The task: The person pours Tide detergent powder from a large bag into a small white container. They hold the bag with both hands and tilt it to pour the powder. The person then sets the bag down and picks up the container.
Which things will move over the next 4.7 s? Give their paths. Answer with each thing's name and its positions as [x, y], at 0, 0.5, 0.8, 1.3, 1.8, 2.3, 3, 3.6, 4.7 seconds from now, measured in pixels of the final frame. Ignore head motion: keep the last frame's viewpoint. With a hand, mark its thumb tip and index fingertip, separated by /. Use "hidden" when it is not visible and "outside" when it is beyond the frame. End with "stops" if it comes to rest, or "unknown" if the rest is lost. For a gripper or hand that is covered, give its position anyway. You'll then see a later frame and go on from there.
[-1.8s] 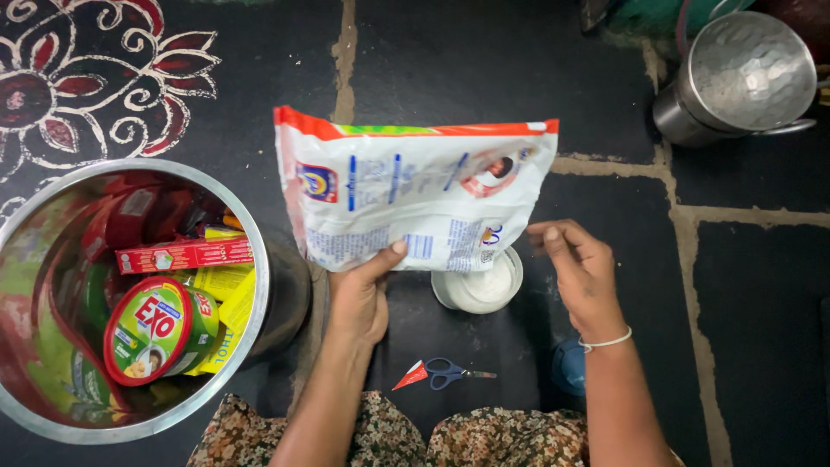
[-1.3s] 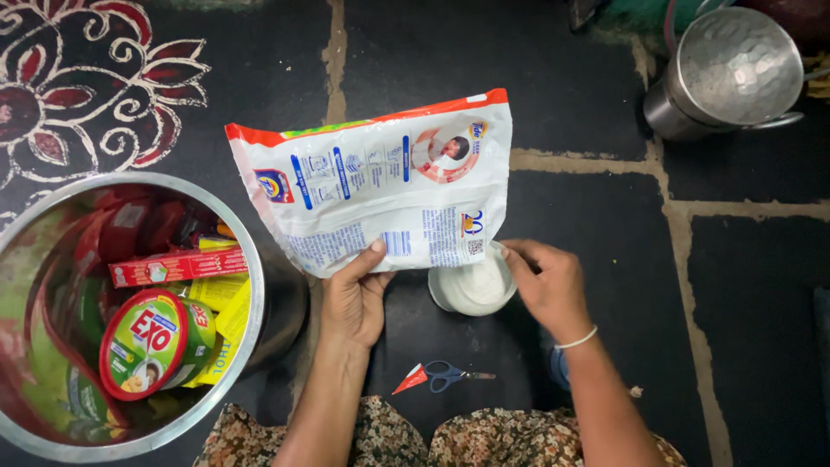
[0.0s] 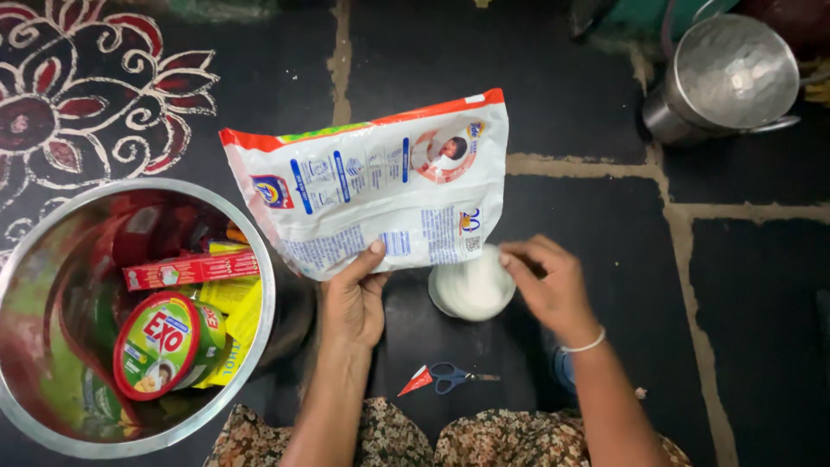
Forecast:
white and orange Tide detergent bag: [372, 189] [372, 188] [374, 186] [408, 204] [431, 213] [443, 220] [448, 210] [448, 213] [461, 227]
left hand: [380, 250]/[362, 220] [378, 248]/[359, 218] [378, 249]/[358, 220] [403, 258]/[370, 212] [418, 264]/[394, 224] [428, 269]/[409, 231] [428, 271]/[412, 234] [428, 269]/[410, 234] [431, 273]/[406, 226]
right hand: [504, 261]/[502, 250] [500, 262]/[500, 252] [505, 265]/[505, 260] [518, 247]/[503, 231] [485, 259]/[484, 247] [488, 257]/[486, 242] [496, 252]/[496, 239] [495, 255]/[494, 243] [487, 264]/[485, 248]

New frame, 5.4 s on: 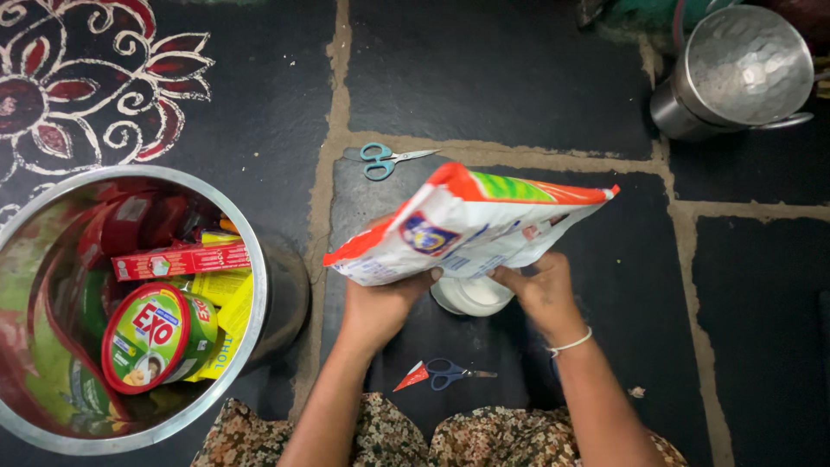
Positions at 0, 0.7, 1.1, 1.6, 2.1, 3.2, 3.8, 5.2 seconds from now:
white and orange Tide detergent bag: [467, 226] [467, 220] [473, 235] [480, 226] [493, 242] [453, 209] [456, 217] [394, 187]
left hand: [439, 272]/[419, 231] [443, 273]/[426, 239] [446, 276]/[424, 226] [432, 278]/[418, 248] [433, 289]/[428, 255] [437, 272]/[416, 227] [434, 269]/[418, 230] [392, 252]/[388, 223]
right hand: [494, 270]/[492, 253] [500, 264]/[498, 251] [497, 270]/[494, 255] [497, 268]/[494, 252] [505, 270]/[509, 244] [491, 267]/[491, 252] [496, 263]/[495, 250] [509, 259]/[507, 254]

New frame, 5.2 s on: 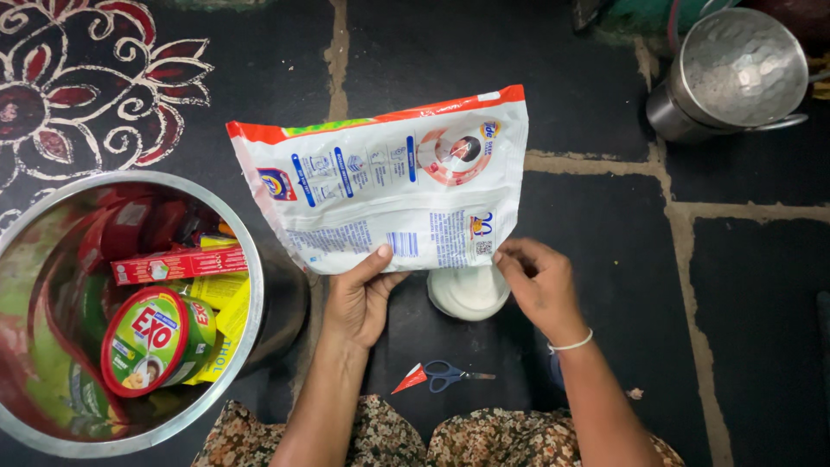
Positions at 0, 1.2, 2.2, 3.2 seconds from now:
white and orange Tide detergent bag: [386, 187] [427, 207] [475, 233] [435, 202]
left hand: [384, 251]/[381, 222] [416, 263]/[390, 220] [445, 278]/[428, 253] [418, 251]/[404, 222]
right hand: [502, 256]/[500, 252] [515, 260]/[505, 233] [504, 266]/[502, 250] [476, 231]/[473, 218]

